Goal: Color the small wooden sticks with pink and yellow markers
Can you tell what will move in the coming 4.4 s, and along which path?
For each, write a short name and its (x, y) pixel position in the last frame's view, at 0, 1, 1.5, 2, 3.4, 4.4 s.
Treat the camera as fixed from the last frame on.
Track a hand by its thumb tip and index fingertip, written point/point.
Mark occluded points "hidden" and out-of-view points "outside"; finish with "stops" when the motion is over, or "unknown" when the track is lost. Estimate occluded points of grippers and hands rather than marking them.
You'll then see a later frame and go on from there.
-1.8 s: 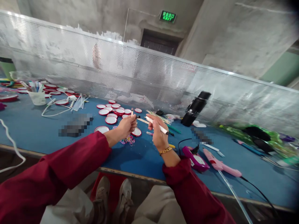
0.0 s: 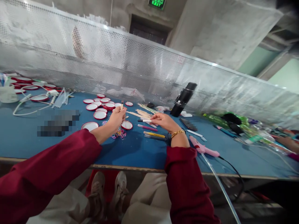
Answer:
small wooden stick: (121, 108) (124, 110) (126, 111) (130, 112) (127, 110) (132, 116)
pink marker: (148, 128) (146, 126) (140, 117) (146, 116) (145, 118) (144, 118)
left hand: (127, 109)/(126, 110) (129, 113)/(130, 113) (133, 111)/(129, 117) (135, 113)/(133, 119) (130, 111)/(129, 114) (137, 117)/(136, 120)
right hand: (151, 120)/(151, 120) (148, 128)/(147, 126) (138, 119)/(138, 116) (144, 109)/(140, 116) (142, 121)/(143, 118) (140, 115)/(139, 115)

